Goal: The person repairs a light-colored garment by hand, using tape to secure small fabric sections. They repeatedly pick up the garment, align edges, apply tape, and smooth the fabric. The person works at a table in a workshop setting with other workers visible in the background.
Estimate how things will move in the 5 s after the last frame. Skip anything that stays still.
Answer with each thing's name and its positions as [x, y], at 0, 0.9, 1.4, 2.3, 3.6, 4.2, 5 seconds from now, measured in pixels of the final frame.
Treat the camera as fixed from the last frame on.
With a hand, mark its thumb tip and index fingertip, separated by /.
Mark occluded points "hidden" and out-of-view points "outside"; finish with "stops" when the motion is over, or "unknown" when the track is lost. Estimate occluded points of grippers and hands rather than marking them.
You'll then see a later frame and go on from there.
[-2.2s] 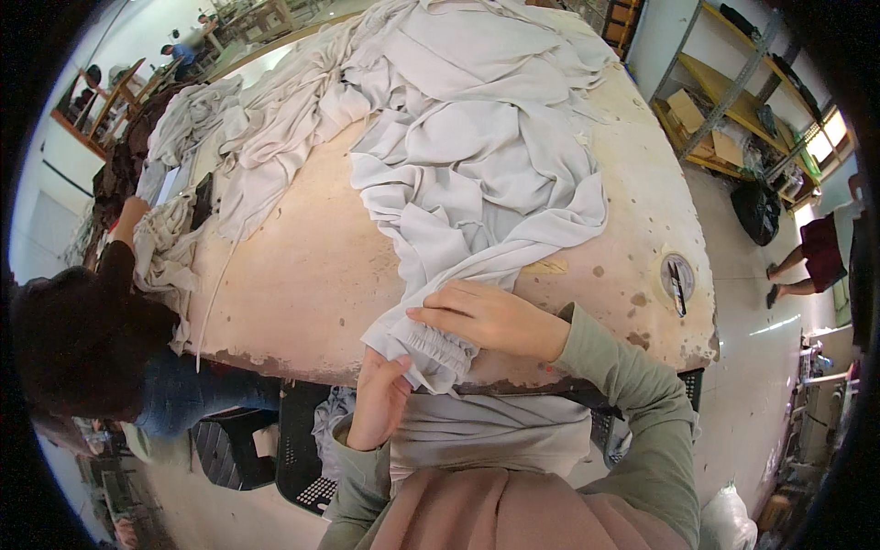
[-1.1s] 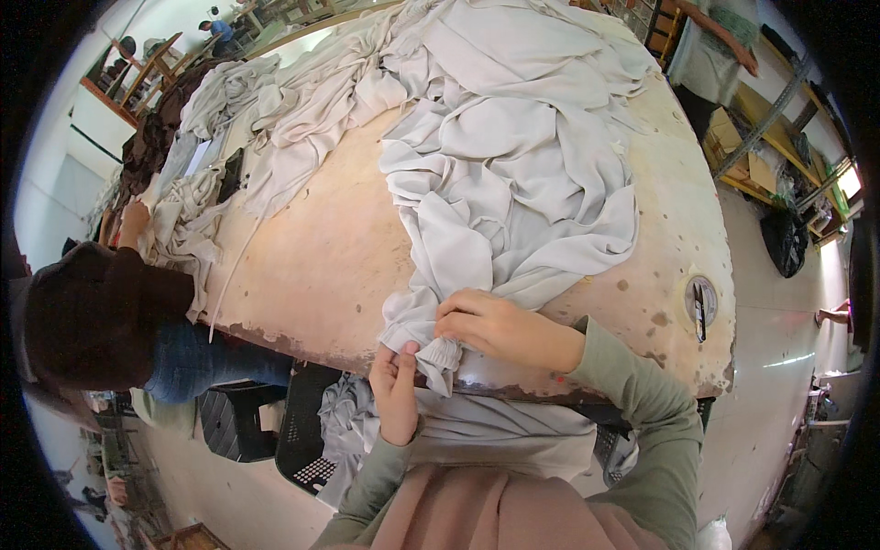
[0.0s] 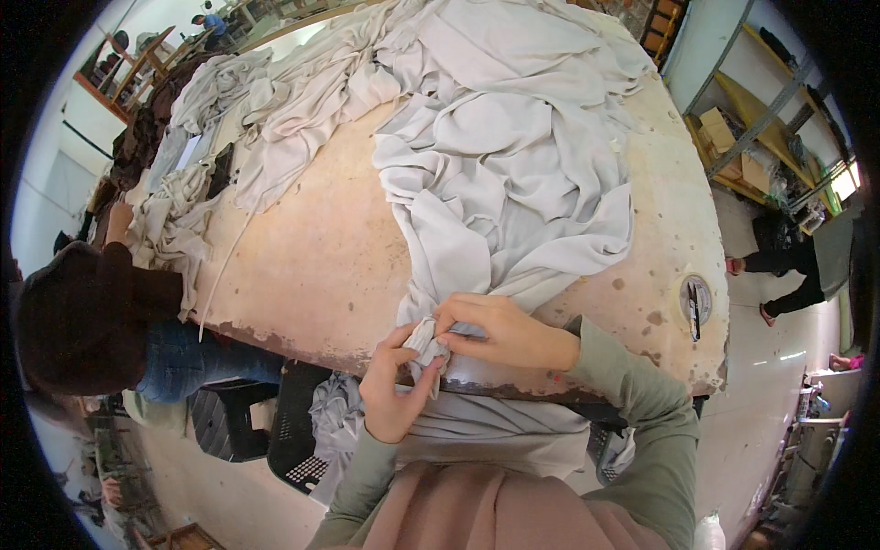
light grey garment with gathered cuffs: [495, 206] [449, 287] [473, 289] [558, 313] [542, 305] [529, 305] [526, 300]
roll of tape: [696, 298] [700, 266] [701, 255] [697, 216] stops
black thread snips: [693, 311] [698, 278] [699, 267] [695, 227] stops
left hand: [427, 360]/[410, 351] [209, 266]/[204, 261] [318, 208]/[301, 200] [281, 253]/[277, 247] [256, 212]/[251, 208] [258, 212]/[252, 208] [230, 302]/[231, 297]
right hand: [448, 343]/[445, 332] [673, 310]/[668, 271] [690, 281]/[700, 266] [797, 410]/[799, 405] [747, 316]/[749, 313] [705, 327]/[700, 322] [748, 305]/[760, 299]

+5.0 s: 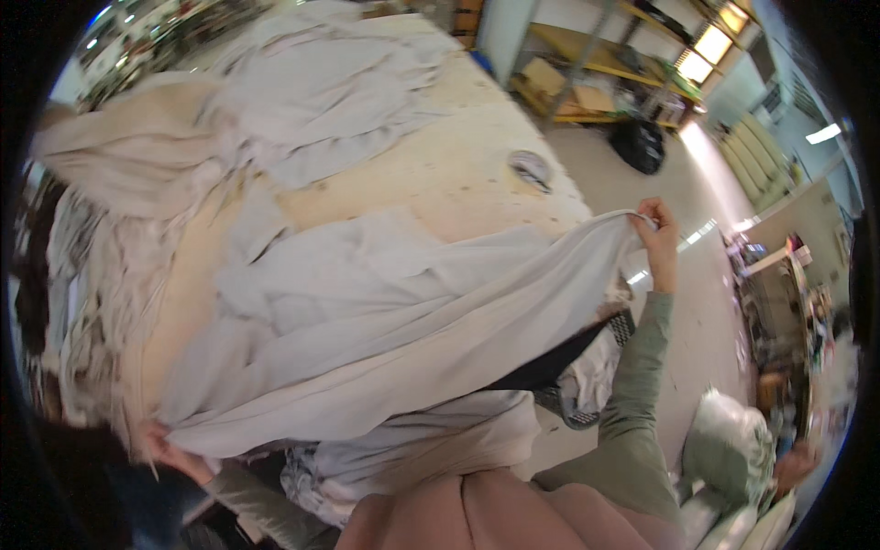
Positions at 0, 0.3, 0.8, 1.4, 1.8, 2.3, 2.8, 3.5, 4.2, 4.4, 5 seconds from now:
light grey garment with gathered cuffs: [385, 323] [337, 352] [298, 346] [376, 356] [369, 356] [378, 366] [420, 223] [404, 279] [441, 315] [430, 309] [424, 313]
left hand: [161, 435]/[161, 431] [253, 546]/[239, 527] [176, 513]/[172, 507] [172, 506]/[168, 496] [165, 499]/[161, 492] [110, 409]/[102, 404] [99, 328]/[88, 315] [133, 353]/[127, 348] [124, 355]/[117, 354] stops
right hand: [618, 218]/[628, 206] [325, 222]/[339, 213] [443, 142]/[444, 153] [515, 228]/[523, 227] [418, 183]/[421, 191] [747, 178]/[746, 175] [717, 219]/[713, 215] [556, 279]/[560, 279] [673, 272]/[681, 266] [619, 260]/[625, 254] [589, 246]/[591, 254]

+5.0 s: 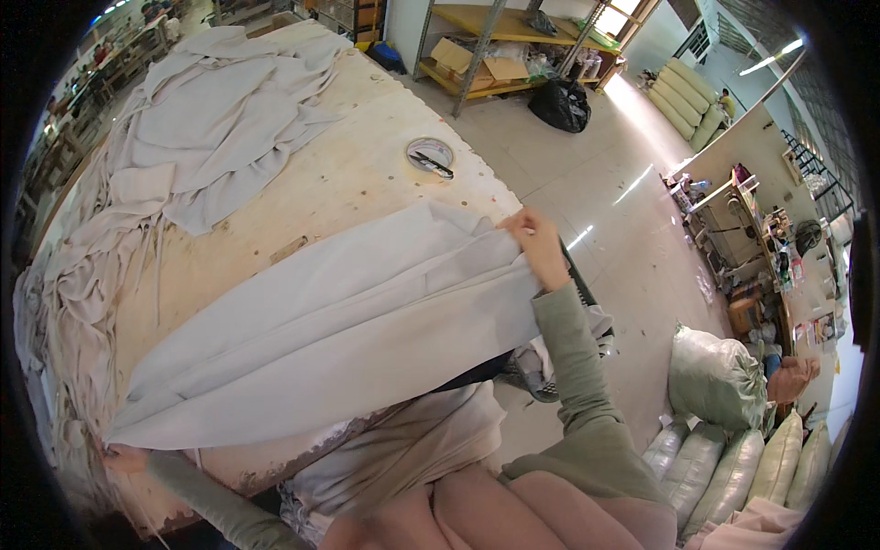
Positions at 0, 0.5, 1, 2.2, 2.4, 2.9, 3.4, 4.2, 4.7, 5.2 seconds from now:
light grey garment with gathered cuffs: [351, 330] [310, 326] [273, 356] [334, 329] [345, 323] [348, 325] [326, 343] [338, 334] [321, 333] [336, 345]
left hand: [103, 440]/[98, 438] [110, 423]/[99, 415] [143, 463]/[134, 461] [225, 456]/[215, 452] [223, 457]/[214, 453] [207, 455]/[204, 455] [155, 428]/[149, 427] [355, 354]/[348, 347] [339, 351]/[342, 358] [312, 280]/[311, 281]
right hand: [510, 222]/[515, 229] [634, 172]/[639, 190] [581, 158]/[591, 174] [567, 198]/[563, 194] [561, 226]/[559, 223] [559, 253]/[556, 240] [482, 284]/[480, 274] [515, 261]/[522, 245] [527, 257]/[539, 254] [482, 207]/[488, 184]

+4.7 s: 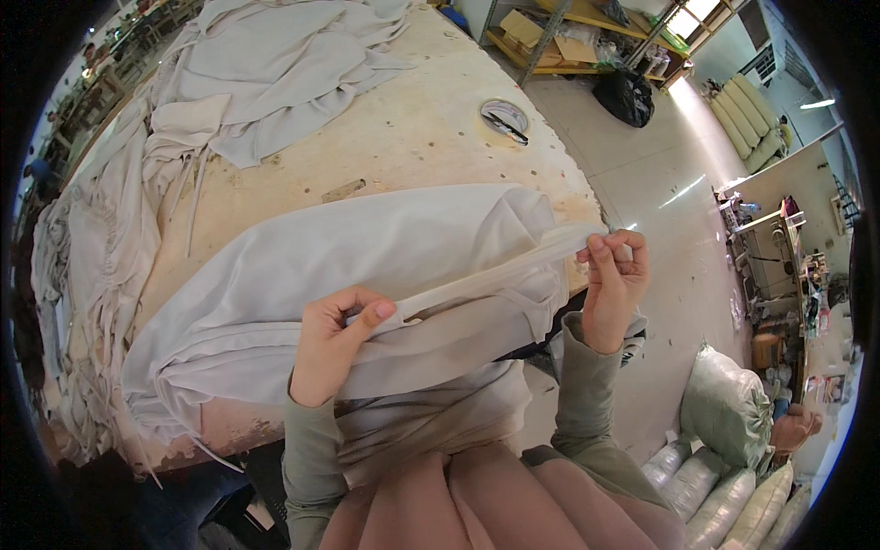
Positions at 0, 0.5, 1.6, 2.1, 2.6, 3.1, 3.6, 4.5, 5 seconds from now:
light grey garment with gathered cuffs: [371, 282] [388, 298] [370, 297] [344, 284] [312, 302] [318, 302] [336, 292] [468, 307] [656, 327]
left hand: [388, 304]/[389, 313] [371, 224]/[368, 225] [378, 211]/[376, 205] [199, 148]/[207, 150] [237, 172]/[242, 174] [203, 155]/[212, 157] [179, 245]/[176, 229] [356, 372]/[370, 351] [354, 329]/[358, 298]
right hand: [596, 239]/[608, 238] [562, 178]/[570, 156] [435, 284]/[438, 266] [471, 230]/[472, 208] [311, 255]/[313, 224] [379, 281]/[376, 242] [492, 226]/[495, 209] [510, 351]/[518, 318] [597, 289]/[600, 275]

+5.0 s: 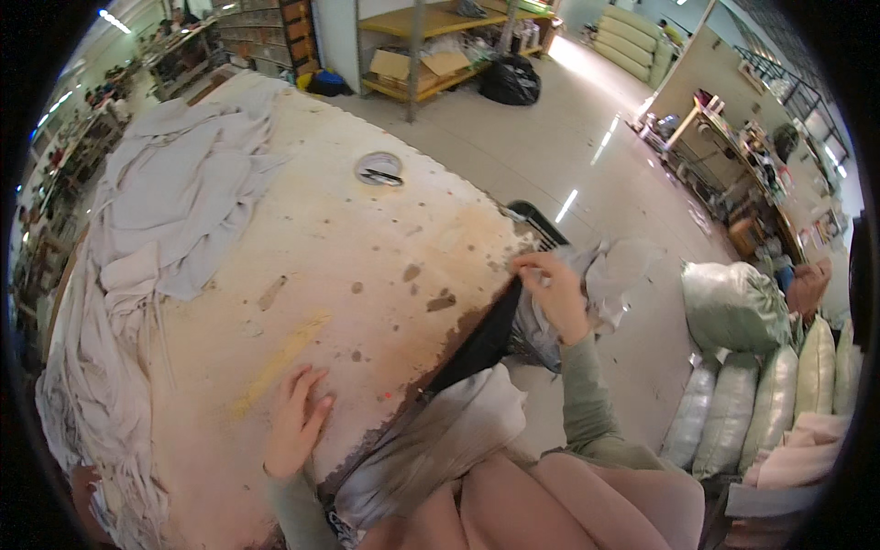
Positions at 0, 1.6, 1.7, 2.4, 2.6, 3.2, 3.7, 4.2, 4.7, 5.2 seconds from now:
light grey garment with label and ties: hidden [248, 346] [246, 353] [283, 437] [273, 497] [299, 451] [316, 459] [291, 427] [268, 416] [240, 360]
bunched light grey garment: hidden [189, 169] [189, 169] [235, 256] [263, 281] [259, 279] [273, 288] [113, 160] [138, 190] [138, 190]
left hand: [325, 400]/[319, 374] [441, 458]/[454, 443] [434, 462]/[445, 447] [294, 522]/[298, 512] outside [262, 434]/[240, 418] outside/[388, 533] [368, 528]/[333, 478] [250, 495]/[243, 461] [237, 464]/[228, 426]
right hand: [526, 276]/[523, 262] [291, 370]/[289, 361] [301, 387]/[300, 376] [275, 282]/[262, 223] [281, 231]/[284, 189] [281, 280]/[259, 206] [286, 277]/[272, 257] [178, 269]/[160, 209] [201, 207]/[181, 205] [325, 416]/[289, 370]

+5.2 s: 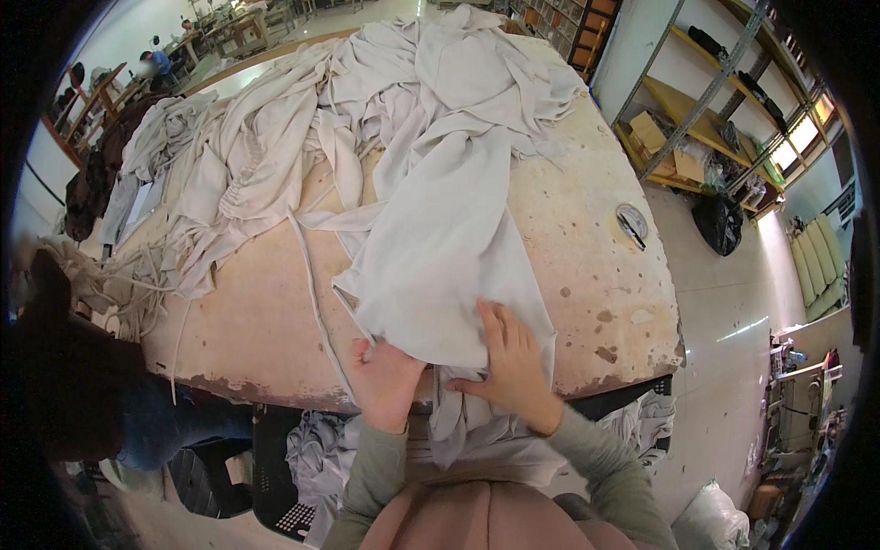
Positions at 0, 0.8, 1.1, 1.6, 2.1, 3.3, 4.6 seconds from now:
light grey garment with label and ties: [447, 261] [460, 266] [463, 255] [474, 231] [479, 234] [485, 245] [479, 290]
left hand: [350, 329]/[379, 297] [274, 331]/[288, 302] [414, 306]/[420, 305] [398, 201]/[387, 204] [428, 235]/[444, 236] [397, 229]/[405, 225] [362, 368]/[371, 372]
right hand: [464, 360]/[481, 305] [673, 267]/[666, 241] [483, 352]/[484, 304] [508, 240]/[501, 240] [485, 266]/[483, 253] [479, 287]/[469, 257] [667, 275]/[670, 253]

